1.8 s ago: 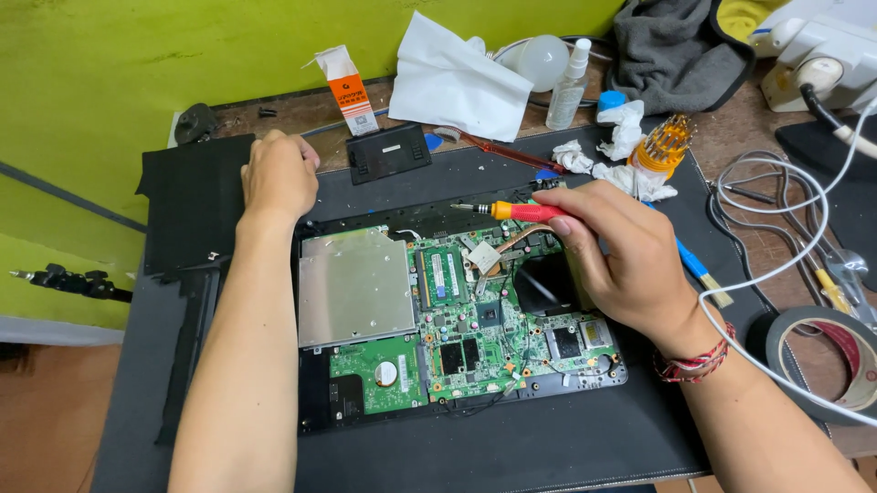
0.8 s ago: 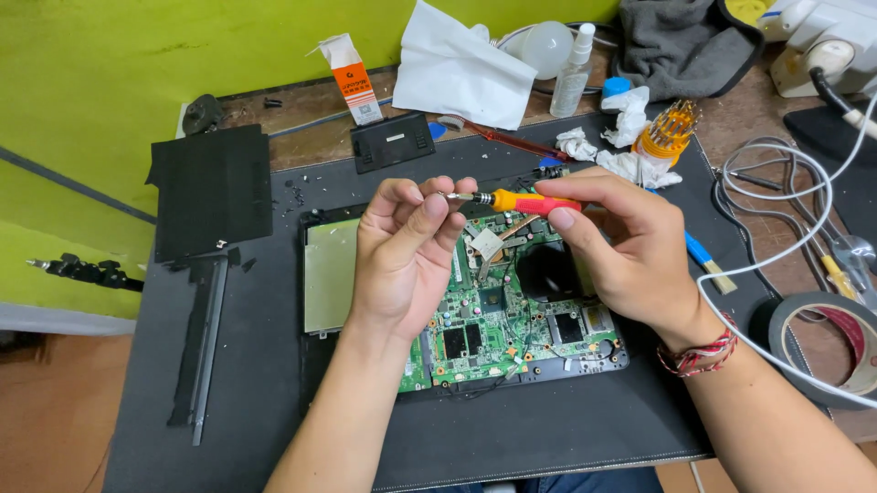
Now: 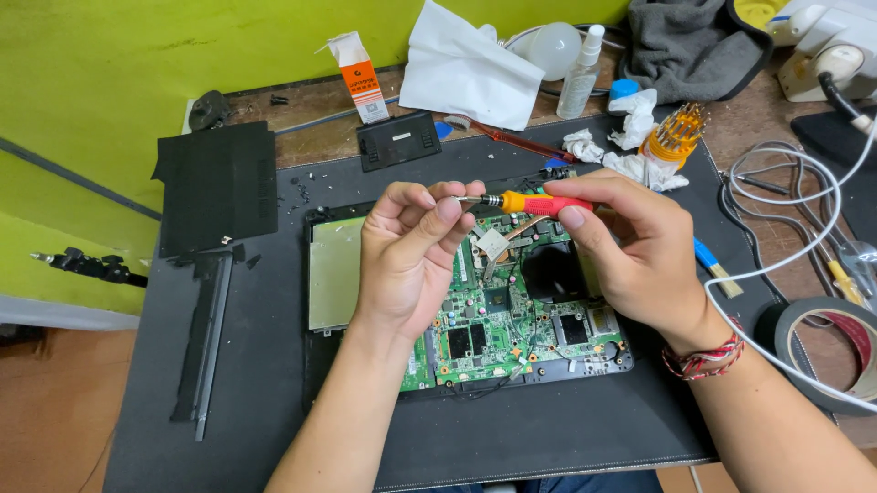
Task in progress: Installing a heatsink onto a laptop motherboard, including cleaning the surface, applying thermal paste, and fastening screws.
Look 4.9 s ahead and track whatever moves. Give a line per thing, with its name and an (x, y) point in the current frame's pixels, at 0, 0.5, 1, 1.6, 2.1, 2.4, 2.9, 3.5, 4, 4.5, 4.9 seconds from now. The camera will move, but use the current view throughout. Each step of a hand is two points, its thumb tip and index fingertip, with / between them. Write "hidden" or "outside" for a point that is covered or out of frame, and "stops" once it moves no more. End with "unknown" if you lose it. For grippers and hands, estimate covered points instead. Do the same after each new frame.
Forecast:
red and yellow screwdriver: (534, 204) (528, 210) (566, 240) (552, 245) (528, 239) (525, 241) (521, 244) (505, 250) (484, 252) stops
tiny screw: (459, 199) (459, 195) (502, 231) hidden hidden hidden hidden hidden hidden hidden hidden
left hand: (453, 211)/(431, 205) (455, 205)/(433, 202) (498, 238)/(469, 227) (492, 270)/(501, 257) (486, 279)/(496, 258) (480, 280)/(496, 259) (469, 270)/(486, 250) (459, 246)/(482, 235) (478, 259)/(488, 247) (476, 256)/(489, 253) (481, 256)/(490, 246)
right hand: (567, 208)/(550, 189) (568, 208)/(542, 200) (568, 240)/(550, 225) (532, 247)/(534, 242) (515, 246)/(513, 225) (512, 247)/(510, 228) (507, 249)/(503, 231) (500, 249)/(489, 217) (483, 245)/(464, 225) (492, 249)/(475, 228) (482, 263)/(466, 238)

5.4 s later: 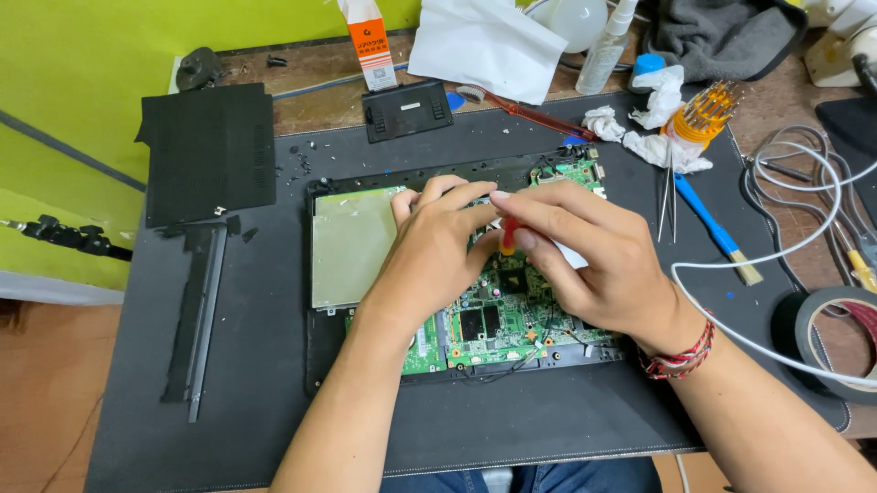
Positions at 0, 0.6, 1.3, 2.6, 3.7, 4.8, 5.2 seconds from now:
right hand: (518, 232)/(499, 198) (518, 230)/(499, 199) (522, 235)/(494, 201) (517, 236)/(493, 208) (520, 239)/(488, 211) (508, 244)/(496, 214) (519, 229)/(523, 203)

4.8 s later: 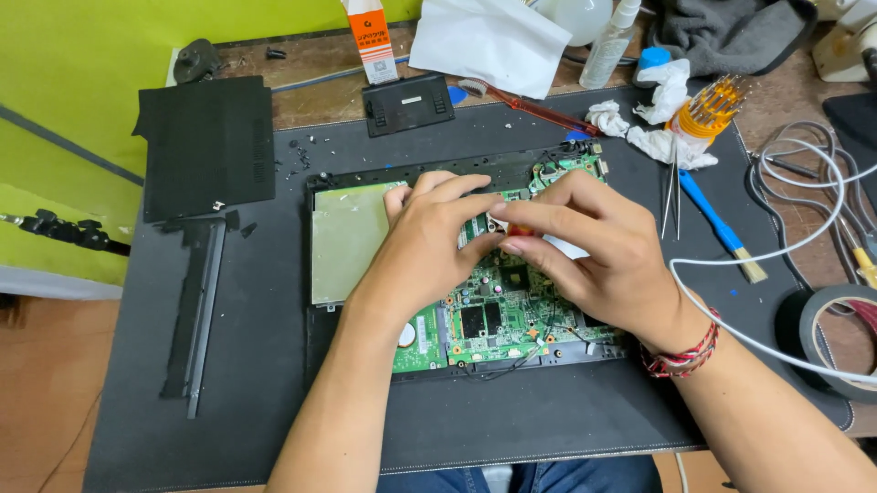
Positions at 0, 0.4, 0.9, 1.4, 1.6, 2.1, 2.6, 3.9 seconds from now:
red and yellow screwdriver: (518, 231) (530, 224) (622, 156) (607, 162) (601, 165) (601, 165) (601, 165) (590, 176)
left hand: (499, 238)/(504, 212) (497, 240)/(503, 209) (503, 243)/(498, 200) (500, 242)/(492, 200) (500, 237)/(492, 198) (496, 235)/(491, 200) (493, 235)/(492, 208) (507, 234)/(497, 184)
right hand: (511, 241)/(500, 211) (522, 226)/(527, 200) (658, 142)/(663, 121) (641, 143)/(644, 126) (635, 145)/(638, 128) (636, 144)/(638, 126) (630, 147)/(637, 126) (607, 147)/(608, 132)

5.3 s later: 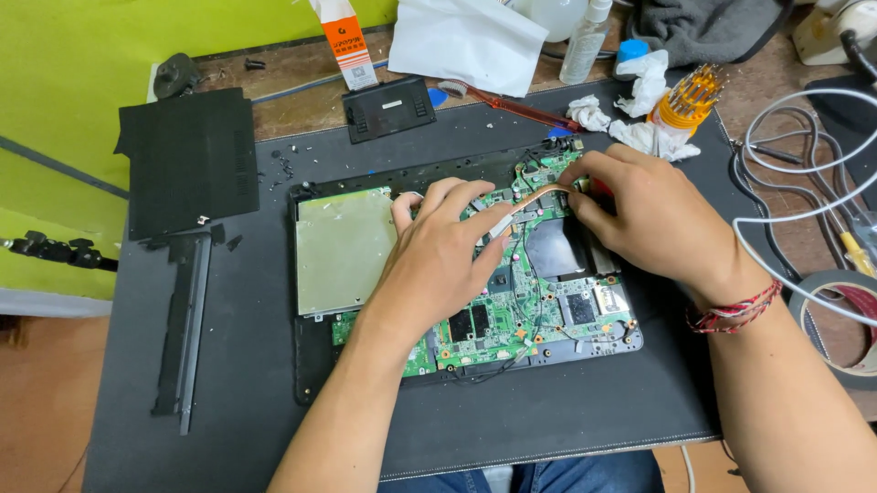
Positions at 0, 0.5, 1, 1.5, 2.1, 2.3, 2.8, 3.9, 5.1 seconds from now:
left hand: (502, 240)/(509, 217) (502, 239)/(507, 216) (503, 239)/(511, 214) (497, 243)/(521, 229) (498, 243)/(522, 229) (498, 243)/(522, 229) (500, 242)/(520, 229) (498, 252)/(481, 199) (497, 253)/(477, 192)
right hand: (575, 199)/(565, 184) (574, 199)/(569, 191) (569, 192)/(563, 189) (562, 188)/(561, 187) (562, 189)/(563, 189) (562, 190)/(564, 189) (563, 190)/(562, 189) (560, 188)/(567, 188) (559, 183)/(576, 192)

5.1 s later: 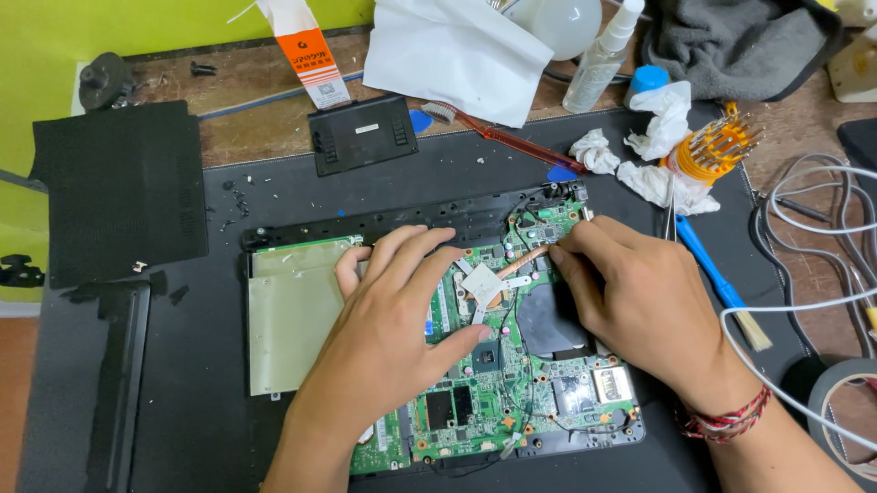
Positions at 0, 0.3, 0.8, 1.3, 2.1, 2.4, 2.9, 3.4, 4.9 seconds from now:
red and yellow screwdriver: hidden hidden hidden (602, 256) (595, 259) (595, 259) (661, 252) (562, 316) (260, 182)
heatsink with copper heat pipe: (522, 262) (521, 266) (517, 271) (518, 268) (518, 269) (519, 268) (511, 298) stops
left hand: (484, 337)/(462, 261) (482, 336)/(461, 263) (481, 339)/(459, 264) (451, 305)/(458, 264) (457, 297)/(456, 264) (455, 298)/(454, 265) (427, 281)/(447, 246) (362, 255)/(380, 234) (193, 227)/(199, 217)
right hand: (558, 254)/(578, 266) (556, 253)/(581, 269) (555, 255)/(578, 266) (567, 248)/(566, 246) (564, 245)/(564, 246) (563, 247)/(564, 245) (626, 242)/(636, 248) (548, 307)/(609, 311) (270, 203)/(285, 191)

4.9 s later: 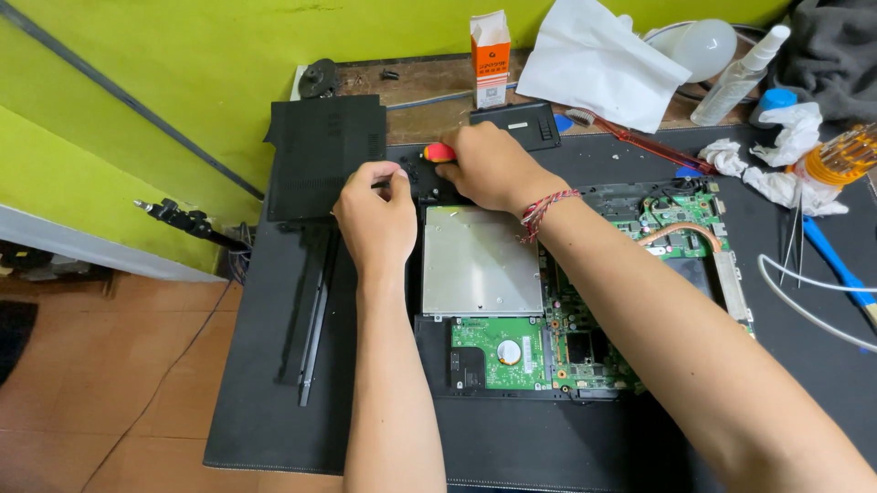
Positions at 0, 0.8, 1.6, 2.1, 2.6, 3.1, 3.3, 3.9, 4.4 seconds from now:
red and yellow screwdriver: (438, 153) (510, 158) (812, 214) (815, 235) (805, 243) (799, 236) (780, 230) (712, 222) (708, 221)
tiny screw: hidden hidden hidden (669, 268) (670, 264) (667, 255) (658, 252) hidden hidden
left hand: (398, 175)/(399, 171) (486, 169)/(503, 176) (650, 268)/(647, 265) (664, 272)/(653, 265) (678, 272)/(663, 261) (676, 264)/(665, 250) (670, 258)/(654, 247) (639, 258)/(620, 247) (638, 256)/(607, 243)
right hand: (444, 170)/(454, 163) (503, 174)/(503, 172) (835, 217)/(756, 233) (796, 247)/(744, 235) (780, 258)/(749, 239) (777, 249)/(745, 232) (761, 237)/(727, 225) (684, 233)/(671, 236) (675, 231)/(666, 229)

